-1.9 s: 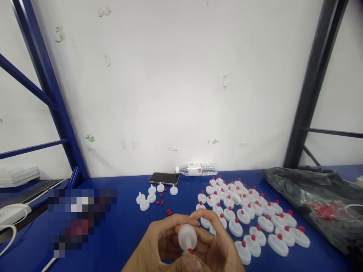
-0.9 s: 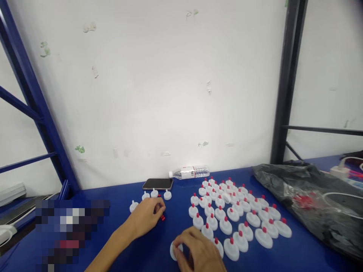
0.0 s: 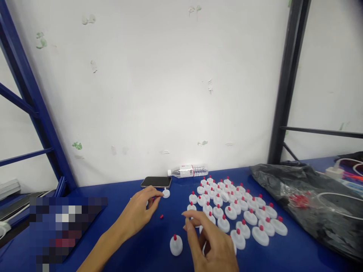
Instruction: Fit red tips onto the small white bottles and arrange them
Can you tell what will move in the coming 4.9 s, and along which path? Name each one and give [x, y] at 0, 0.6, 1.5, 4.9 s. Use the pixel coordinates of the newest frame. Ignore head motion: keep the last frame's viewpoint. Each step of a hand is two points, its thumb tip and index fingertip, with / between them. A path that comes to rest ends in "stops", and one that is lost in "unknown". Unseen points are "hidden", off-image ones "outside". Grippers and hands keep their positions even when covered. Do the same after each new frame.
white plastic nozzle cap: [166, 193] [166, 193] [166, 193] [175, 199]
left hand: [163, 197]/[163, 197] [175, 196]/[173, 197] [168, 206]/[164, 207] [177, 200]/[177, 193]
right hand: [186, 221]/[182, 217] [224, 208]/[219, 205] [218, 209]/[213, 208] [215, 213]/[210, 213]

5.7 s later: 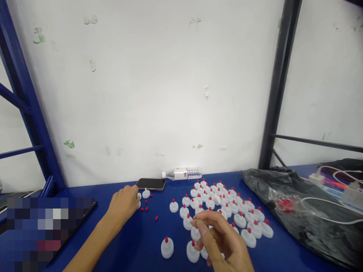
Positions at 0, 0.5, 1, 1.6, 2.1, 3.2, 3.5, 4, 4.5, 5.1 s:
white plastic nozzle cap: [137, 204] [181, 210] [186, 212] [186, 213] [183, 215] [177, 212] [178, 219] [178, 221] [166, 220] [167, 226]
small red tip: [157, 218] [157, 218] hidden hidden [178, 209] hidden hidden hidden hidden [167, 219]
left hand: [140, 197]/[135, 196] [176, 201]/[174, 205] [174, 199]/[171, 205] [164, 211]/[159, 212] [180, 207]/[178, 211] [177, 216]/[184, 213] [181, 224]/[185, 219] [184, 232]/[184, 228] [172, 229]/[169, 225] [173, 212]/[172, 213]

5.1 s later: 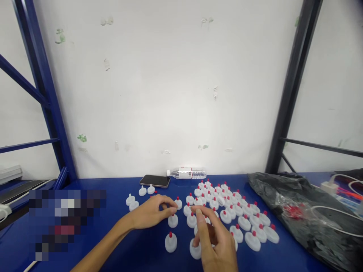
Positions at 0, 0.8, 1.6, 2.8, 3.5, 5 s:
white plastic nozzle cap: [151, 190] [152, 184] [183, 214] [182, 217] [169, 226] [163, 211]
small red tip: [148, 204] [148, 204] hidden [177, 210] [165, 216] [167, 209]
left hand: [178, 209]/[176, 209] [158, 187]/[157, 183] [160, 193]/[157, 193] [179, 210]/[178, 210] [166, 212]/[189, 205] [174, 205]/[170, 208]
right hand: [197, 211]/[192, 209] [195, 212]/[189, 216] [186, 216]/[188, 209] [182, 219]/[183, 211] [180, 230]/[179, 215] unknown

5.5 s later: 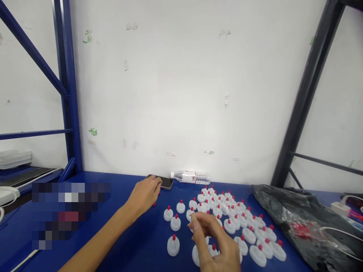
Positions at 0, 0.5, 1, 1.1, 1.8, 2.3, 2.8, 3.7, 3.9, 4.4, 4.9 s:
white plastic nozzle cap: [148, 189] [149, 188] [193, 217] [194, 218] [189, 221] [191, 220] [189, 223] [184, 226] [184, 226] [187, 232] [186, 245]
small red tip: [154, 204] [154, 204] hidden hidden hidden [181, 210] [179, 216] hidden hidden [188, 226] hidden
left hand: [163, 189]/[161, 185] [156, 186]/[154, 183] [187, 203]/[185, 208] [176, 195]/[172, 198] [159, 202]/[156, 200] [183, 208]/[179, 211] [180, 217]/[186, 208] [184, 243]/[192, 236] [189, 241]/[189, 238] [158, 188]/[155, 186] [146, 189]/[143, 183]

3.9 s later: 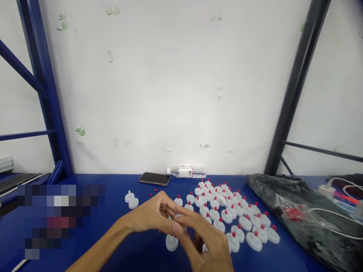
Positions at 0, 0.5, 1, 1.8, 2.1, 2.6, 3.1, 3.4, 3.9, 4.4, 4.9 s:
white plastic nozzle cap: [180, 223] [184, 227] [183, 240] stops
white plastic nozzle cap: [129, 197] hidden hidden [181, 214] [181, 215] [183, 216] [183, 216] [184, 215] [187, 213] [180, 219] [175, 200]
small red tip: hidden [185, 221] hidden hidden hidden hidden hidden hidden [185, 231] stops
small red tip: [151, 195] [151, 195] [151, 195] hidden hidden hidden [168, 194] [172, 197] [179, 202] [173, 215] hidden
left hand: [186, 237]/[186, 234] [154, 185]/[150, 184] [142, 187]/[138, 181] [182, 203]/[179, 203] [184, 204]/[180, 204] [156, 194]/[155, 190] [171, 193]/[168, 196] [182, 205]/[178, 208] [179, 202]/[178, 204] [171, 216]/[189, 213] [182, 203]/[179, 207]
right hand: [177, 226]/[172, 221] [182, 220]/[181, 220] [183, 226]/[179, 224] [182, 219]/[183, 212] [180, 221]/[183, 210] [182, 220]/[183, 211] [181, 219]/[184, 210] [181, 220]/[183, 211] [184, 219]/[186, 209] [180, 224]/[181, 215] [188, 214]/[188, 207]

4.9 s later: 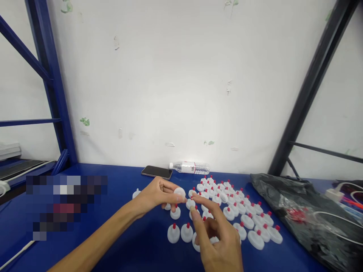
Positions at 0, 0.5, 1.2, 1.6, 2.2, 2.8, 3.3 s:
white plastic nozzle cap: [179, 193] [170, 180] [160, 193] stops
white plastic nozzle cap: [137, 194] hidden hidden hidden [187, 211] [192, 212] [198, 207]
small red tip: [158, 183] [158, 183] [158, 183] [158, 183] [158, 183] [162, 176] [166, 170]
left hand: [186, 197]/[183, 201] [177, 181]/[174, 183] [163, 187]/[159, 184] [149, 188]/[147, 182] [194, 212]/[195, 201] [160, 184]/[159, 180] [166, 171]/[164, 172]
right hand: [193, 209]/[191, 201] [191, 209]/[190, 202] [188, 211]/[185, 208] [187, 211]/[182, 214] [181, 217]/[179, 211] [186, 214]/[182, 204] [192, 212]/[189, 199]

